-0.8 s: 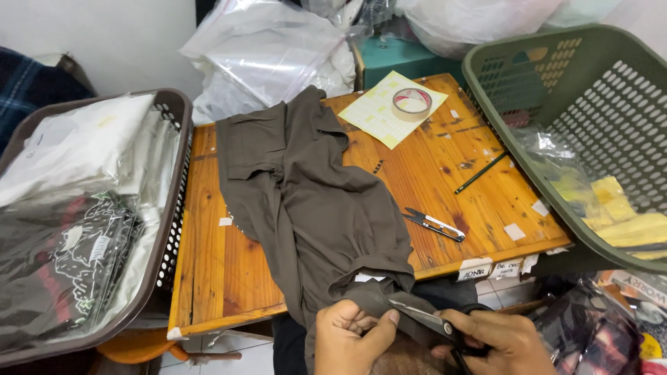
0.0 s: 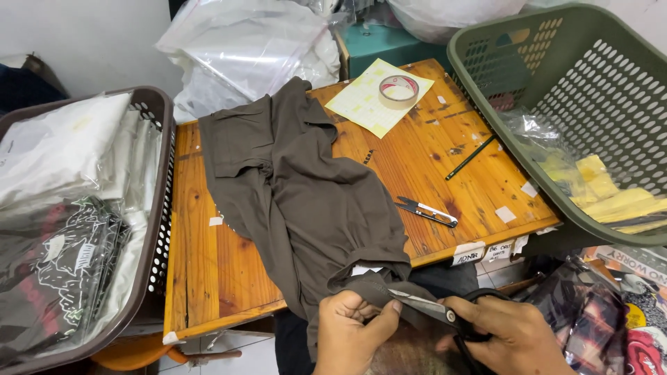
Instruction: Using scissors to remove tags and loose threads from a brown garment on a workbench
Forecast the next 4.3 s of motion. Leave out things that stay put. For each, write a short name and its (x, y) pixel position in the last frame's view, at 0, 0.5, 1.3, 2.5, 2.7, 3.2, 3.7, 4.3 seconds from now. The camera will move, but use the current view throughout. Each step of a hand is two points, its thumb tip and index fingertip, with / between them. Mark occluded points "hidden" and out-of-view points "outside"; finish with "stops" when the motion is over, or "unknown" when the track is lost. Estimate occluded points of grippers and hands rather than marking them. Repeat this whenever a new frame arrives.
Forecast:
black-handled scissors: (450, 316) (451, 316) (447, 318) (441, 282) (438, 296) (468, 312) (433, 258) (446, 215)
left hand: (398, 302)/(395, 312) (401, 303)/(394, 314) (399, 306)/(397, 313) (378, 289)/(380, 317) (373, 289)/(348, 317) (373, 322)/(385, 302) (364, 291)/(377, 294) (347, 291)/(351, 290)
right hand: (447, 334)/(441, 300) (450, 332)/(436, 303) (459, 331)/(437, 311) (414, 304)/(430, 254) (408, 304)/(425, 273) (436, 341)/(448, 304) (408, 264)/(423, 240) (426, 238)/(413, 202)

